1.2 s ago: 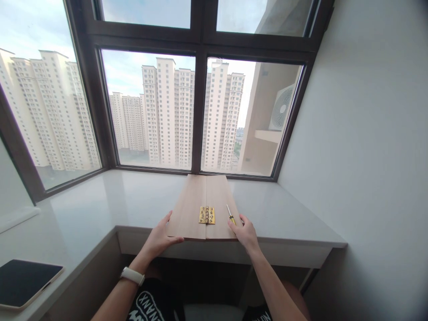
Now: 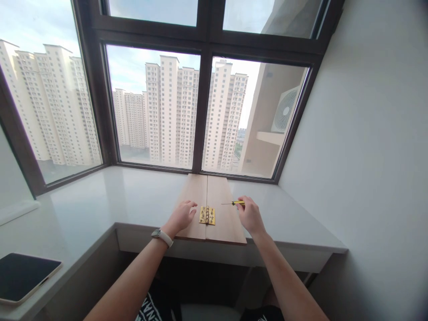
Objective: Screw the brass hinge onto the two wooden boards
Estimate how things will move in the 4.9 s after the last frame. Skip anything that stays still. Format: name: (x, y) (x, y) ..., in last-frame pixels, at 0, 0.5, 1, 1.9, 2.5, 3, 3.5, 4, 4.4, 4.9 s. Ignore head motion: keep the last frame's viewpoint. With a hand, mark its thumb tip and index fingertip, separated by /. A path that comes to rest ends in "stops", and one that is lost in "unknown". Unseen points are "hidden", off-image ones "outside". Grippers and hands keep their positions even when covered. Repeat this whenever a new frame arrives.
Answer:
yellow and black screwdriver: (235, 203) (212, 198) (210, 198) (206, 199) (204, 195) (205, 192) (205, 194) stops
left hand: (196, 209)/(198, 206) (200, 208)/(202, 207) (200, 208)/(202, 208) (199, 210)/(205, 206) (200, 209)/(203, 205) (208, 193)/(209, 191) (208, 193)/(208, 185) (207, 192)/(210, 182) stops
right hand: (239, 203)/(237, 201) (216, 193)/(214, 194) (213, 193)/(211, 194) (207, 192)/(209, 192) (205, 191)/(203, 191) (204, 189)/(207, 186) (207, 187)/(206, 188) (220, 201)/(221, 202) (223, 210)/(223, 208) (223, 211)/(223, 208)

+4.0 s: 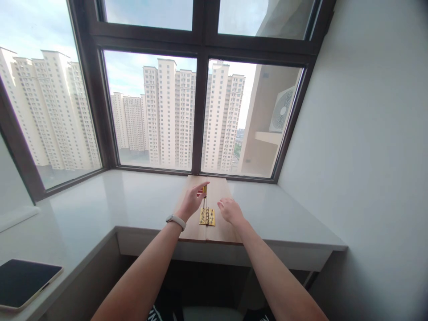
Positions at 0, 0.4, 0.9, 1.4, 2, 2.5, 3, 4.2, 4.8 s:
right hand: (220, 202)/(221, 203) (223, 211)/(223, 208) (223, 212)/(223, 208) (222, 212)/(223, 208) (222, 212)/(222, 209) (220, 212)/(221, 210) (209, 217)/(211, 209) stops

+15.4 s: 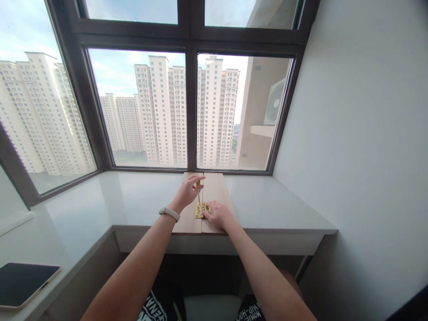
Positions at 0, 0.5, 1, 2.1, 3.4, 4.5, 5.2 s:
yellow and black screwdriver: (199, 191) (196, 189) (190, 187) (189, 189) (197, 191) (205, 191) (208, 192)
small screw: hidden hidden (192, 200) (189, 199) (209, 197) stops
left hand: (202, 185)/(207, 178) (198, 183)/(200, 173) (192, 181)/(193, 171) (191, 183)/(192, 173) (198, 185)/(198, 176) (207, 186)/(210, 177) (208, 186)/(215, 179)
right hand: (204, 212)/(206, 203) (202, 207)/(205, 200) (198, 201)/(198, 201) (198, 203)/(198, 205) (217, 198)/(225, 196) stops

